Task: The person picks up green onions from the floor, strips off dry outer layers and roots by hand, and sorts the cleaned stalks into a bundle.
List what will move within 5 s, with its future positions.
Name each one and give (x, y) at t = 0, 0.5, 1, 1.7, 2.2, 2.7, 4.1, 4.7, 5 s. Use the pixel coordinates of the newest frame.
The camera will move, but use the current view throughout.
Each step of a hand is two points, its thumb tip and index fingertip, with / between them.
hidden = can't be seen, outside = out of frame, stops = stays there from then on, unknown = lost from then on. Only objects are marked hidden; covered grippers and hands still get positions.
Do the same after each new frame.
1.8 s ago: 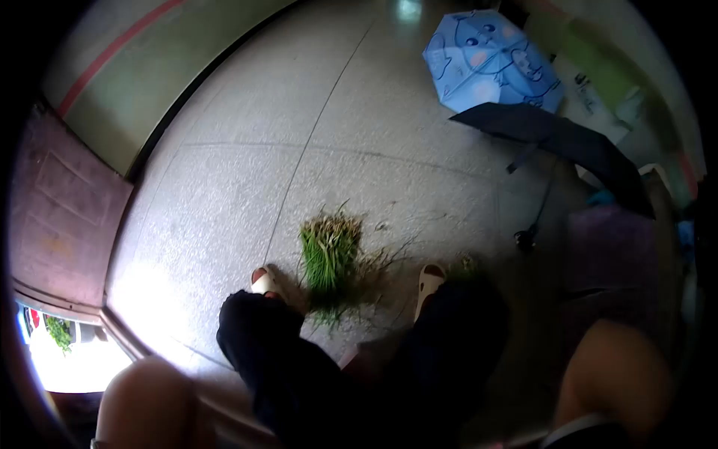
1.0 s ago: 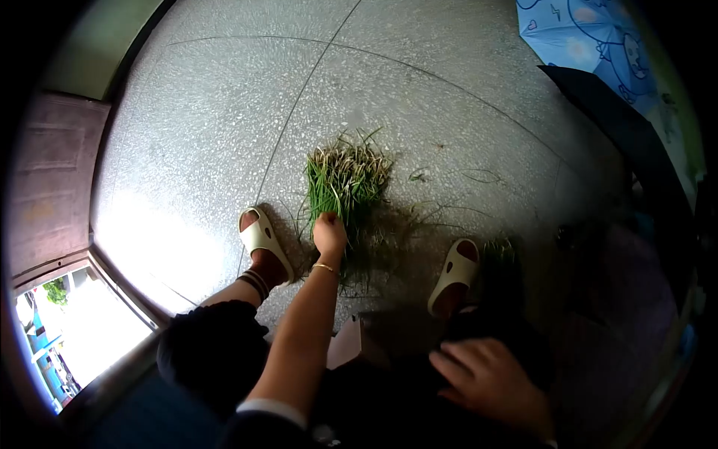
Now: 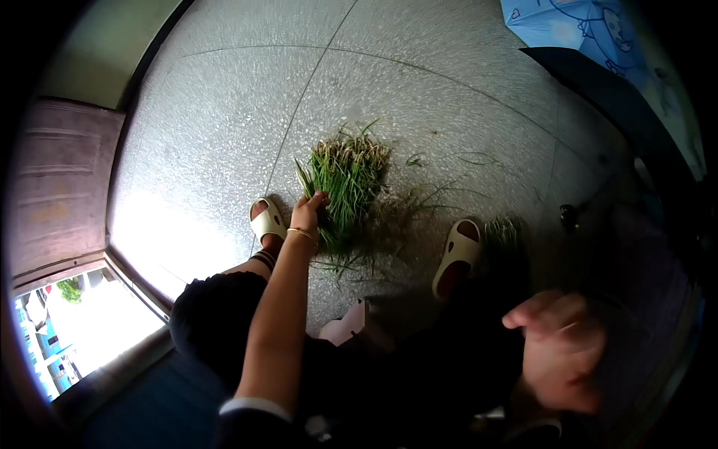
handful of untrimmed green onions: (315, 207) (311, 278) (330, 346) (336, 300) (336, 294) (256, 269) (328, 300) (328, 309) (321, 300)
bundle of cleaned green onion stalks: hidden hidden hidden hidden (454, 263) (475, 253) (382, 286) (369, 297) (367, 294)
left hand: (318, 190)/(324, 193) (310, 242)/(326, 236) (340, 331)/(368, 343) (356, 292)/(386, 274) (351, 266)/(363, 287) (237, 217)/(263, 204) (374, 305)/(382, 300) (367, 306)/(379, 303) (359, 299)/(372, 293)

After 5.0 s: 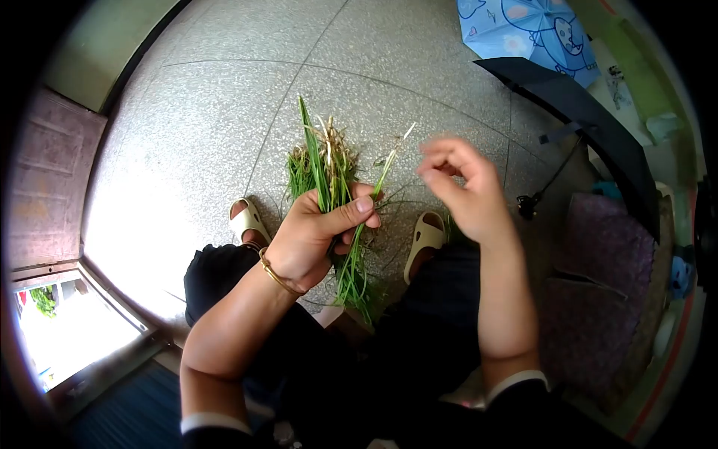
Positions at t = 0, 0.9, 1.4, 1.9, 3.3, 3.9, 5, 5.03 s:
handful of untrimmed green onions: (338, 208) (341, 203) (347, 206) (347, 211) (352, 209) (362, 222) (349, 213) (348, 213)
bundle of cleaned green onion stalks: (372, 199) (384, 199) (389, 200) (383, 219) (385, 208) (438, 205) (421, 209) (420, 209)
left hand: (369, 198)/(375, 202) (377, 203)/(383, 208) (379, 210)/(379, 215) (379, 222)/(379, 227) (383, 198)/(394, 209) (394, 219)/(398, 226) (358, 179)/(376, 193) (356, 177)/(374, 190)
right hand: (432, 171)/(427, 158) (392, 196)/(392, 191) (394, 187)/(396, 191) (484, 131)/(478, 154) (395, 169)/(376, 171) (525, 125)/(507, 119) (398, 176)/(398, 174) (398, 176)/(398, 175)

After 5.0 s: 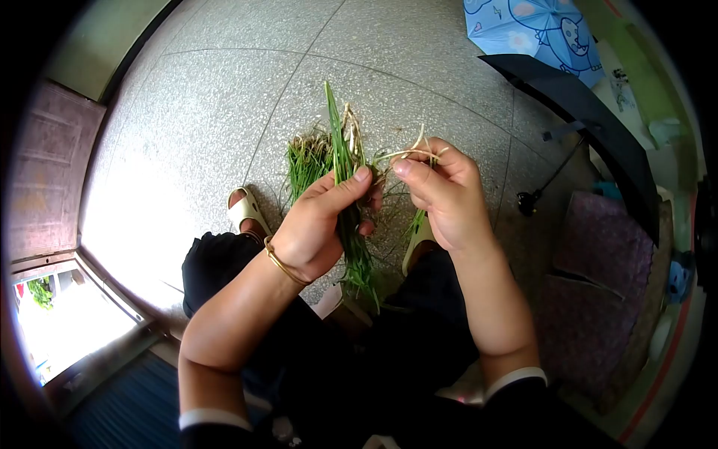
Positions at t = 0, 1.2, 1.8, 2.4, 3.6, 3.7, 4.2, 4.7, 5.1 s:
handful of untrimmed green onions: (350, 202) (338, 187) (340, 189) (347, 193) (347, 189) (347, 190) (340, 194) (347, 192) (344, 190)
bundle of cleaned green onion stalks: (425, 200) (427, 201) (426, 206) (439, 206) (448, 208) (463, 200) (468, 199) (428, 198) (427, 189)
left hand: (360, 166)/(378, 180) (378, 170)/(388, 177) (368, 176)/(377, 185) (387, 193)/(386, 197) (387, 192)/(387, 195) (388, 194)/(388, 197) (372, 178)/(371, 191) (380, 184)/(389, 188) (371, 178)/(386, 187)
right hand: (403, 166)/(403, 164) (431, 154)/(422, 150) (399, 178)/(393, 179) (413, 172)/(411, 173) (426, 165)/(422, 160) (444, 152)/(440, 149) (441, 147)/(448, 163) (427, 145)/(409, 139) (435, 144)/(415, 139)

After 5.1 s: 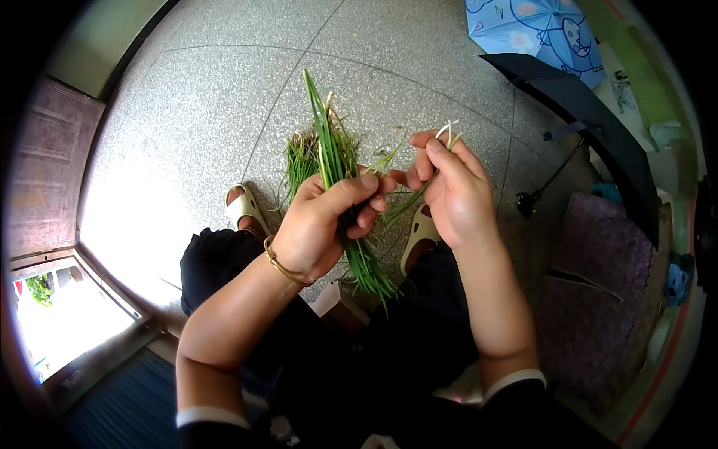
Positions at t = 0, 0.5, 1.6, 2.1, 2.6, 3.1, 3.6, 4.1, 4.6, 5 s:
handful of untrimmed green onions: (342, 189) (348, 187) (343, 194) (364, 201) (343, 194) (296, 184) (292, 181) (354, 197) (351, 202) (358, 194)
bundle of cleaned green onion stalks: (426, 187) (419, 209) (435, 200) (465, 199) (471, 181) (495, 174) (490, 172) (424, 210) (435, 192) (470, 201)
left hand: (370, 176)/(385, 185) (381, 188)/(390, 192) (376, 178)/(391, 190) (396, 202)/(411, 208) (367, 170)/(383, 184) (276, 125)/(292, 125) (289, 125)/(295, 147) (377, 211)/(399, 197) (370, 198)/(392, 196) (377, 213)/(397, 213)
right hand: (435, 143)/(415, 137) (396, 175)/(392, 177) (420, 162)/(406, 149) (461, 132)/(438, 134) (541, 125)/(528, 123) (576, 142)/(568, 143) (572, 139)/(564, 143) (412, 152)/(405, 158) (465, 133)/(458, 132) (490, 142)/(477, 143)

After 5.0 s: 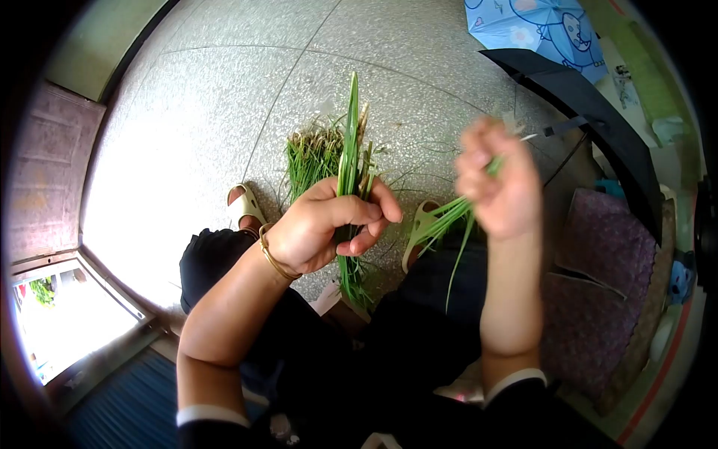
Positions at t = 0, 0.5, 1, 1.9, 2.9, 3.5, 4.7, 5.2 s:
handful of untrimmed green onions: (352, 193) (339, 193) (339, 193) (334, 191) (330, 189) (326, 189) (329, 188) (319, 191)
bundle of cleaned green onion stalks: (467, 199) (438, 199) (444, 201) (471, 184) (439, 204) (447, 204) (441, 210) (465, 197)
left hand: (372, 211)/(392, 211) (357, 159)/(390, 172) (374, 178)/(383, 194) (370, 183)/(377, 194) (373, 185)/(380, 185) (371, 185)/(375, 185) (374, 183)/(377, 184) (346, 160)/(368, 172)
right hand: (487, 137)/(473, 139) (426, 148)/(417, 154) (412, 164)/(410, 167) (476, 124)/(472, 127) (417, 175)/(413, 168) (450, 165)/(454, 167) (400, 177)/(410, 178) (449, 151)/(454, 150)

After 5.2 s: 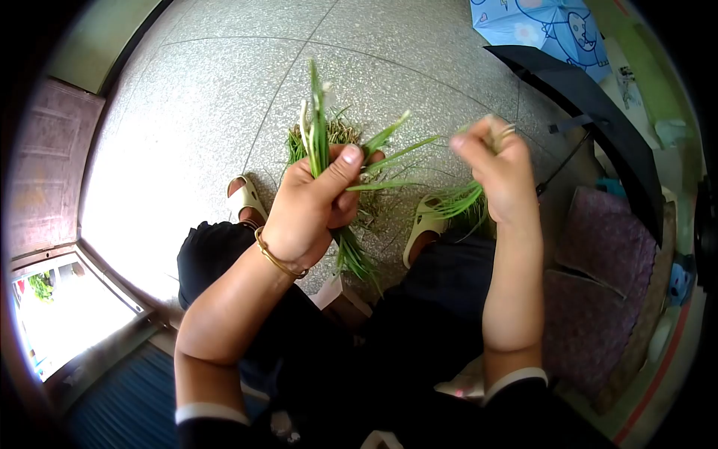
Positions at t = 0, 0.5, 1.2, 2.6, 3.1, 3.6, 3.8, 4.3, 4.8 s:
handful of untrimmed green onions: (325, 182) (336, 187) (357, 200) (365, 200) (352, 183) (343, 195) (339, 193) (361, 190) (359, 192)
bundle of cleaned green onion stalks: (473, 191) (409, 196) (446, 166) (418, 201) (425, 198) (453, 181) (473, 164) (431, 206) (419, 204)
left hand: (354, 150)/(376, 163) (364, 157)/(378, 174) (386, 182)/(410, 196) (402, 207)/(400, 200) (374, 159)/(380, 174) (355, 152)/(365, 162) (349, 153)/(360, 160) (380, 175)/(392, 173) (391, 180)/(393, 183)
right hand: (458, 144)/(463, 143) (408, 146)/(377, 138) (512, 107)/(477, 93) (382, 174)/(383, 165) (407, 146)/(400, 150) (512, 112)/(474, 104) (547, 112)/(514, 97) (404, 158)/(399, 161) (401, 154)/(399, 159)

